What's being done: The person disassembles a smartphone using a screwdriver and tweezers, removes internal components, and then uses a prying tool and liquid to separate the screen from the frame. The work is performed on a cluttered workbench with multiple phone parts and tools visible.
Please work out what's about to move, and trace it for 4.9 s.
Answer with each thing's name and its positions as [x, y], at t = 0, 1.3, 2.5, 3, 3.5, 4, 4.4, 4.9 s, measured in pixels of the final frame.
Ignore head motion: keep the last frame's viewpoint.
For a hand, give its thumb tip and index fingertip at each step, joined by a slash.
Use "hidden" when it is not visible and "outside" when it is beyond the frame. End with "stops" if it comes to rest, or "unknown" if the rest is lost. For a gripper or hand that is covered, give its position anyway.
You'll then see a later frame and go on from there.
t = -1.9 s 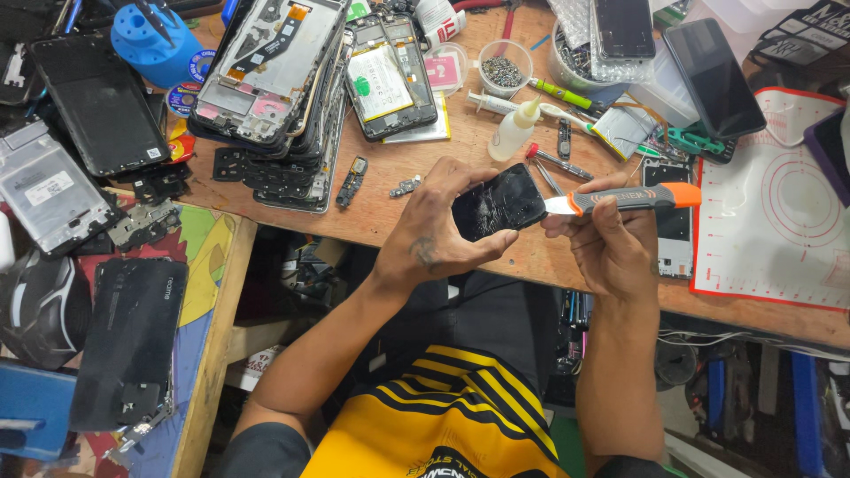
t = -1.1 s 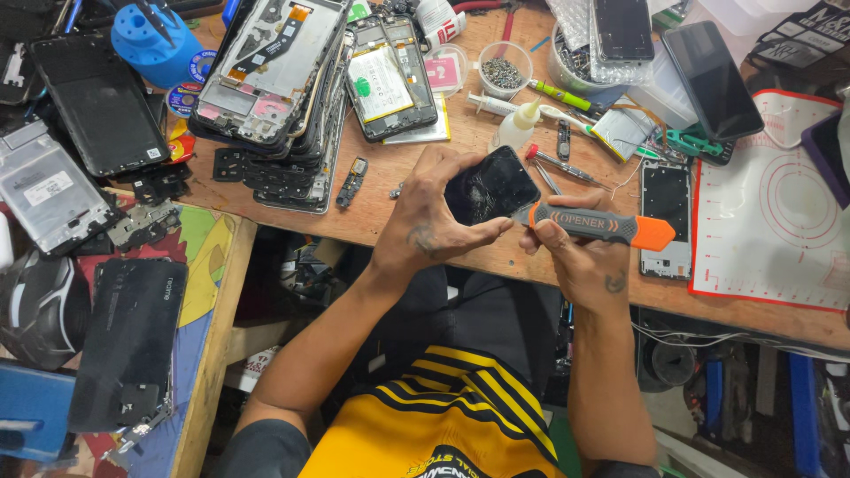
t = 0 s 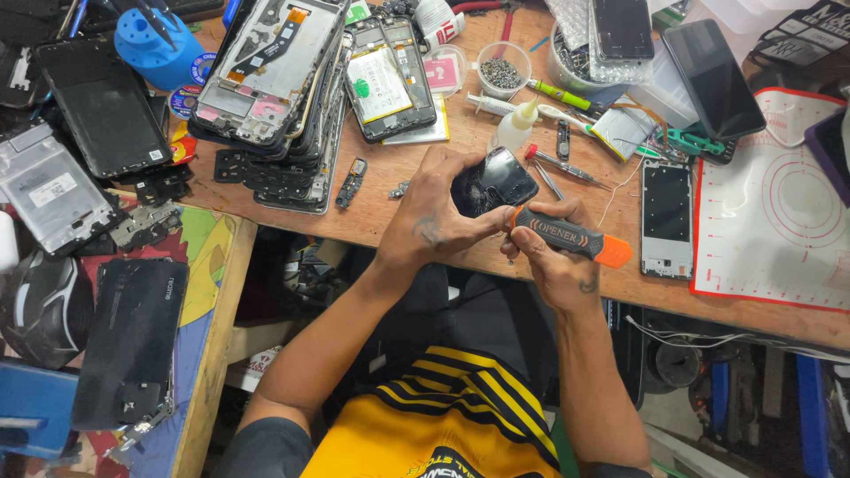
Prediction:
black smartphone with cracked screen: [493, 186] [446, 222] [445, 217] [462, 228] [468, 230] [466, 232] [466, 233] [477, 217]
orange and gray opener pry tool: [566, 235] [537, 207] [539, 242] [602, 209] [595, 172] [570, 183] [587, 155] [594, 170]
left hand: [511, 216]/[484, 156] [452, 177]/[460, 170] [437, 168]/[456, 171] [462, 183]/[471, 173] [471, 185]/[474, 170] [466, 187]/[470, 170] [478, 196]/[469, 169] [502, 237]/[466, 168]
right hand: [521, 233]/[537, 213] [597, 177]/[609, 151] [540, 227]/[542, 206] [582, 206]/[574, 182] [541, 188]/[575, 176] [529, 193]/[564, 179] [542, 176]/[560, 171] [552, 181]/[557, 177]

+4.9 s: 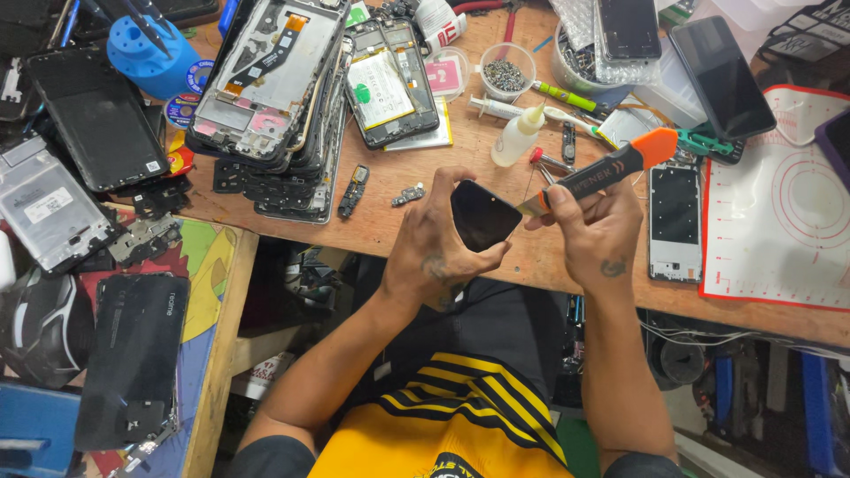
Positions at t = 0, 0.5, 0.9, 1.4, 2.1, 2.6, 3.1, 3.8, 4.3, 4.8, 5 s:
black smartphone with cracked screen: [481, 223] [484, 222] [483, 224] [486, 221] [486, 224] [491, 228] [479, 226] [464, 230] [475, 216] [460, 223] [460, 223]
orange and gray opener pry tool: [600, 174] [583, 173] [583, 174] [591, 192] [562, 198] [575, 161] [572, 175] [555, 218] [577, 193] [547, 193] [547, 189]
left hand: [507, 244]/[470, 173] [499, 241]/[490, 151] [501, 235]/[503, 189] [510, 227]/[496, 187] [516, 225]/[496, 193] [504, 242]/[502, 201] [510, 218]/[498, 183] [502, 184]/[475, 168] [481, 167]/[470, 145] [449, 172]/[450, 161] [448, 173]/[449, 168]
right hand: [558, 186]/[563, 181] [559, 184]/[553, 164] [556, 183]/[552, 163] [532, 200]/[551, 178] [518, 211]/[533, 186] [527, 198]/[530, 180] [521, 193]/[528, 178] [522, 212]/[519, 202] [545, 192]/[539, 177] [612, 145]/[629, 114] [568, 131]/[595, 95]

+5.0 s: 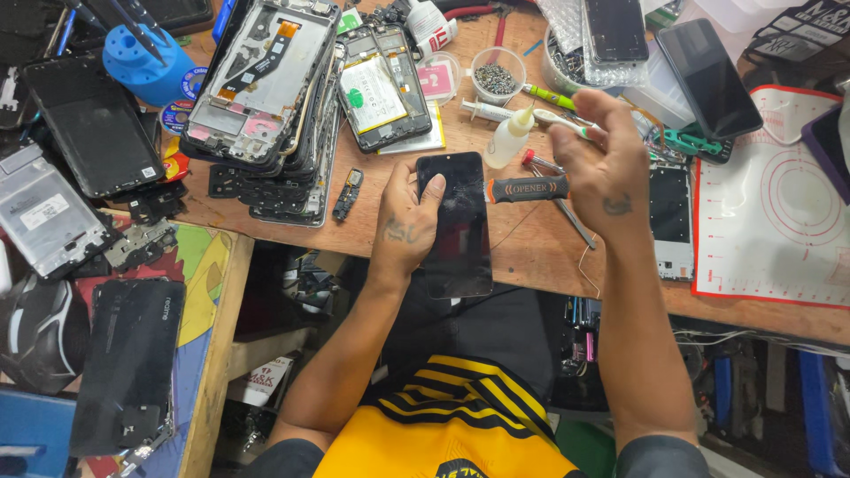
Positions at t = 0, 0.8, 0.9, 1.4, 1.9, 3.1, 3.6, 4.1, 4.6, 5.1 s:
orange and gray opener pry tool: [538, 189] [526, 175] [530, 174] [529, 170] [527, 170] [526, 170] [530, 171] [536, 198] [538, 207] [542, 218]
small squeeze bottle with yellow nozzle: [509, 138] [558, 190] [560, 222] [557, 242] [556, 247] [571, 282] [658, 125] [501, 128] [493, 123] [490, 127]
left hand: [441, 175]/[442, 170] [430, 172]/[429, 158] [429, 172]/[429, 157] [425, 170]/[427, 152] [425, 170]/[427, 151] [422, 171]/[424, 150] [426, 171]/[427, 150] [435, 179]/[439, 157] [439, 180]/[446, 162] [449, 175]/[451, 148]
right hand: [556, 132]/[582, 96] [545, 213]/[567, 151] [543, 234]/[555, 182] [537, 255]/[542, 213] [538, 262]/[541, 220] [560, 304]/[549, 261] [646, 138]/[690, 107] [506, 137]/[512, 109] [494, 133]/[509, 96] [517, 233]/[524, 200]

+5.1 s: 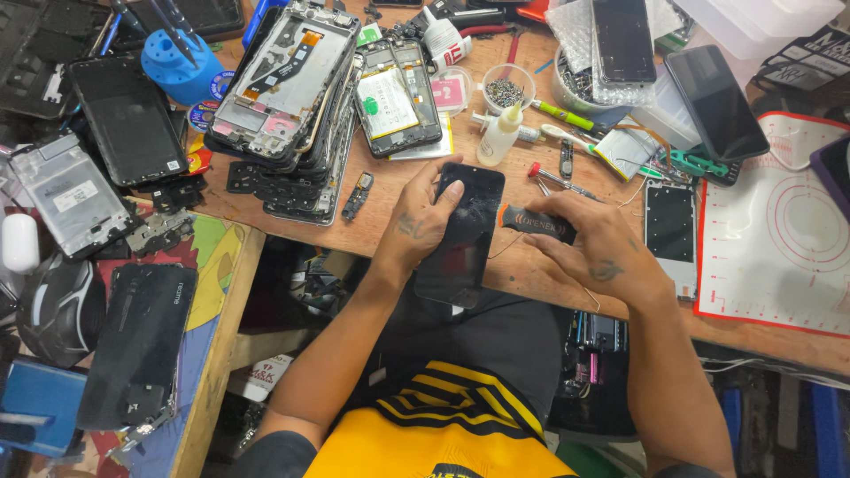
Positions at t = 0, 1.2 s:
black smartphone with cracked screen: [460, 235] [487, 201]
orange and gray opener pry tool: [550, 227] [541, 244]
left hand: [461, 181]/[465, 155] [496, 232]/[473, 153]

